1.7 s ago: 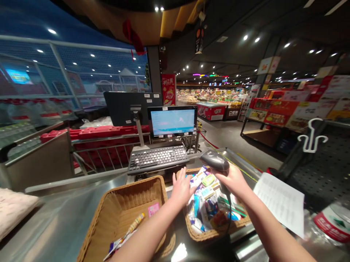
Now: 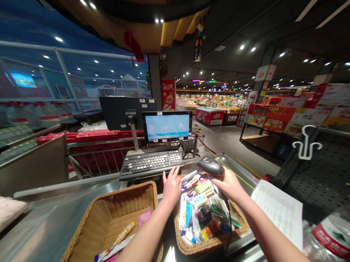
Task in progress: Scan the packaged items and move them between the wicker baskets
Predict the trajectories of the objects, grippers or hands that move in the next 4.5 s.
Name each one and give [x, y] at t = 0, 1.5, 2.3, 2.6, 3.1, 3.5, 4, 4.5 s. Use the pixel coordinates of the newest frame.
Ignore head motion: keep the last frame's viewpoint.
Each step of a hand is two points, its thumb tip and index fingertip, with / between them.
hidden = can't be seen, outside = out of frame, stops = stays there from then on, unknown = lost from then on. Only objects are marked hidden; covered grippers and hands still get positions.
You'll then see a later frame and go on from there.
black handheld barcode scanner: [211, 167] [163, 180] [156, 187] [155, 187] [154, 190] [154, 190] [151, 192] [142, 200]
slim white packet with blue end: [188, 177] [139, 172] [130, 177] [128, 179] [122, 190] [121, 206] [120, 225] [120, 228]
left hand: [181, 180]/[183, 184] [127, 181]/[132, 188] [117, 187]/[121, 196] [115, 189]/[119, 198] [110, 198]/[115, 207] [110, 210]/[114, 219] [116, 223]/[117, 225] [114, 232]/[119, 225]
right hand: [211, 177]/[209, 170] [166, 190]/[161, 177] [158, 196]/[154, 181] [158, 198]/[153, 183] [157, 201]/[153, 190] [156, 201]/[156, 197] [153, 202]/[151, 196] [145, 211]/[141, 205]

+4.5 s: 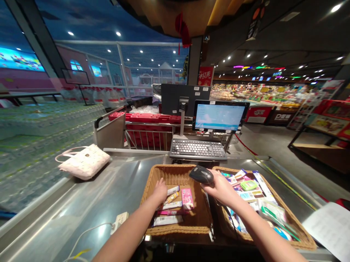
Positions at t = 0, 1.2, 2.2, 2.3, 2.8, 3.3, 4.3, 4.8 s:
black handheld barcode scanner: [202, 175] [278, 175] [269, 171] [270, 172] [260, 169] [236, 167] [212, 172] [211, 173]
slim silvery packet with blue ends: hidden [229, 197] [237, 185] [236, 181] [223, 168] [202, 163] [181, 165] [179, 168]
left hand: [167, 192]/[169, 188] [228, 184]/[227, 186] [234, 190]/[234, 192] [232, 186]/[232, 189] [220, 172]/[219, 176] [199, 165]/[199, 170] [177, 169]/[177, 173] [175, 171]/[175, 175]
right hand: [206, 185]/[201, 179] [281, 187]/[274, 176] [272, 182]/[266, 171] [272, 182]/[266, 170] [262, 178]/[257, 165] [238, 177]/[232, 163] [215, 181]/[208, 168] [215, 183]/[208, 171]

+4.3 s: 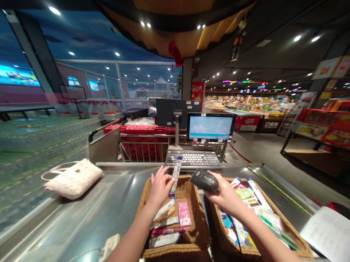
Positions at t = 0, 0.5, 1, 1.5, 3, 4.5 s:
black handheld barcode scanner: [205, 181] [204, 183] [196, 184] [191, 186] [210, 177] [260, 178]
slim silvery packet with blue ends: [176, 176] [174, 179] [170, 185] [166, 197] hidden [170, 215]
left hand: [172, 180]/[172, 185] [170, 182]/[170, 187] [167, 188]/[168, 192] [163, 198]/[164, 202] [188, 196]/[188, 194] [228, 194]/[226, 188]
right hand: [209, 190]/[202, 178] [209, 193]/[201, 180] [202, 195]/[194, 182] [197, 196]/[188, 184] [212, 187]/[208, 179] [266, 188]/[260, 180]

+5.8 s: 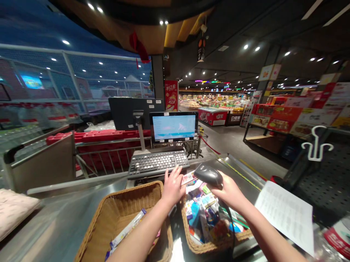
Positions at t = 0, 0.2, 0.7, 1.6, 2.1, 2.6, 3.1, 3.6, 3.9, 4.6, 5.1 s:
black handheld barcode scanner: [208, 175] [206, 176] [198, 179] [169, 189] [162, 193] [161, 194] [159, 193] [156, 194] [156, 193] [160, 193] [182, 187]
flat pink and white box: [188, 178] [185, 177] [177, 174] [148, 179] [139, 183] [135, 188] [131, 197] [130, 203] [128, 210] [128, 224] [128, 224]
left hand: [183, 185]/[185, 181] [181, 185]/[182, 180] [169, 185]/[171, 181] [139, 191]/[142, 186] [131, 196]/[133, 190] [126, 200]/[129, 195] [123, 209]/[126, 205] [122, 214]/[124, 210] [125, 216]/[124, 214] [124, 221]/[129, 215] [150, 197]/[154, 192]
right hand: [210, 186]/[207, 178] [208, 187]/[205, 179] [200, 190]/[197, 182] [173, 200]/[168, 188] [167, 205]/[161, 192] [165, 205]/[159, 192] [163, 204]/[157, 193] [161, 204]/[154, 193] [160, 204]/[154, 193] [164, 205]/[158, 195] [184, 199]/[181, 186]

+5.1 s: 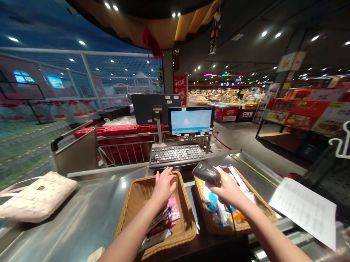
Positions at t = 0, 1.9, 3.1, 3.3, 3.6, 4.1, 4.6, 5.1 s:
black handheld barcode scanner: [207, 173] [239, 164] [231, 169] [229, 171] [222, 173] [213, 175] [207, 178] [198, 184]
slim white packet with blue tip: hidden [216, 174] [207, 156] [205, 156] [198, 158] [190, 159] [182, 162] [170, 174]
left hand: [174, 182]/[177, 179] [215, 177]/[214, 178] [202, 160]/[202, 164] [201, 160]/[200, 164] [194, 163]/[193, 168] [184, 164]/[184, 169] [176, 168]/[176, 173] [162, 180]/[162, 186]
right hand: [210, 183]/[205, 173] [241, 170]/[239, 167] [235, 177]/[232, 167] [234, 179]/[230, 167] [228, 182]/[223, 169] [218, 185]/[213, 172] [213, 189]/[207, 174] [204, 194]/[198, 179]

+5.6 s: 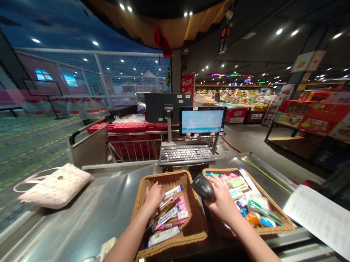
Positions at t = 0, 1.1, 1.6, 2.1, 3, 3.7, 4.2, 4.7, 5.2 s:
black handheld barcode scanner: [203, 188] [216, 182] [248, 169] [253, 169] [260, 170] [263, 170] [256, 169] [245, 169] [214, 165]
slim white packet with blue tip: [172, 192] hidden [163, 200] [163, 200] [163, 200] [163, 200] [163, 200] hidden hidden
small lime green package: [236, 182] [236, 182] [236, 182] [236, 182] [239, 178] [239, 175] [233, 164] [222, 160] [200, 159]
left hand: [162, 195]/[164, 199] [186, 186]/[185, 182] [228, 189]/[229, 175] [232, 183]/[238, 179] [238, 182]/[238, 180] [236, 178]/[236, 175] [226, 166]/[228, 165] [215, 163]/[218, 161] [193, 161]/[197, 159]
right hand: [210, 199]/[204, 184] [221, 192]/[215, 180] [250, 180]/[247, 167] [258, 178]/[253, 166] [264, 180]/[260, 167] [268, 179]/[264, 167] [260, 178]/[257, 166] [248, 179]/[244, 168] [219, 175]/[213, 167]

